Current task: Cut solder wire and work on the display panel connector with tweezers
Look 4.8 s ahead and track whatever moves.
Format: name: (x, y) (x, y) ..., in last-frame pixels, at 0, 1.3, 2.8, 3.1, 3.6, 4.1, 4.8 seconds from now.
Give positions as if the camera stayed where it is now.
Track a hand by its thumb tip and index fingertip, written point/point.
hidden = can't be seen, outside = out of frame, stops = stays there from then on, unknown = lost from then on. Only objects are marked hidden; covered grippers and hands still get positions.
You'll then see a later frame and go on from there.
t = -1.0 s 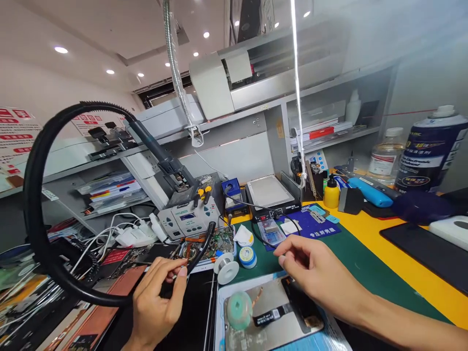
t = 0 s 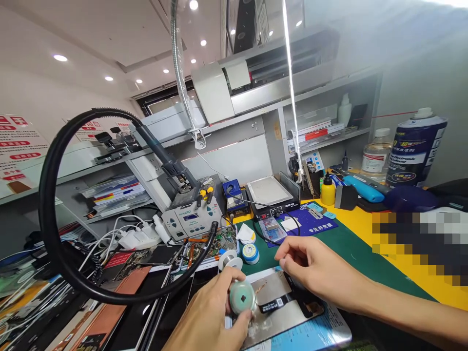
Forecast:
round green desoldering wick spool: (242, 297) (211, 235) (212, 255) (215, 260) (221, 271) (225, 282) (236, 281)
silver perforated tweezers: hidden hidden (313, 216) (319, 216) (283, 242) (279, 265) (282, 258)
left hand: (244, 312)/(246, 290) (225, 226)/(226, 237) (235, 239)/(239, 246) (242, 248)/(244, 256) (249, 278)/(248, 285) (247, 298)/(249, 308) (263, 297)/(264, 305)
right hand: (279, 262)/(281, 268) (325, 172)/(326, 179) (311, 207)/(315, 210) (306, 217)/(310, 217) (271, 250)/(287, 259) (260, 287)/(277, 292) (261, 278)/(279, 283)

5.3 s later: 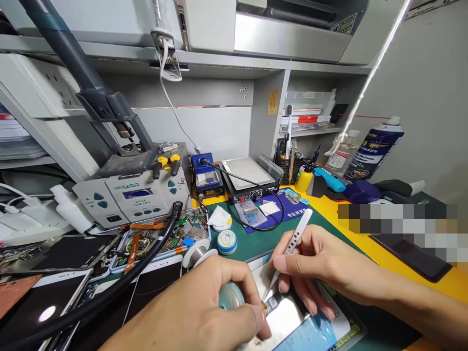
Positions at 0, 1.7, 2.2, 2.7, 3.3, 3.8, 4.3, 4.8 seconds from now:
round green desoldering wick spool: (230, 298) (222, 292) (225, 293) (225, 304) (226, 301) (226, 298) (227, 276) (227, 271)
silver perforated tweezers: (290, 250) (296, 253) (296, 254) (296, 253) (294, 253) (293, 252) (300, 231) (301, 236)
left hand: (265, 313)/(258, 321) (254, 297)/(251, 309) (261, 288)/(257, 316) (257, 307)/(253, 325) (264, 305)/(251, 297) (261, 297)/(254, 319) (265, 277)/(256, 289) (259, 271)/(256, 284)
right hand: (272, 267)/(281, 283) (276, 282)/(285, 291) (274, 280)/(282, 287) (273, 281)/(284, 290) (274, 280)/(279, 283) (275, 273)/(281, 280) (287, 236)/(282, 244) (291, 244)/(281, 239)

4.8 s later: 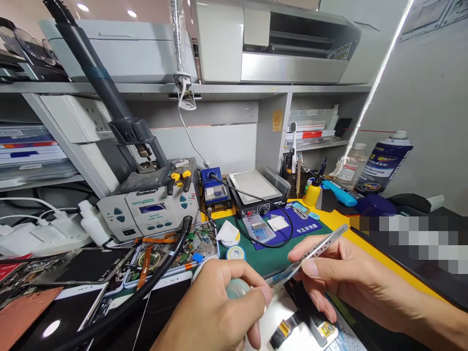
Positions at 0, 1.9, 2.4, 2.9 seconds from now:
silver perforated tweezers: (311, 256) (296, 299) (295, 302) (296, 306)
right hand: (301, 265)/(291, 259) (301, 306)/(284, 298) (302, 307)/(289, 316) (301, 312)/(284, 311)

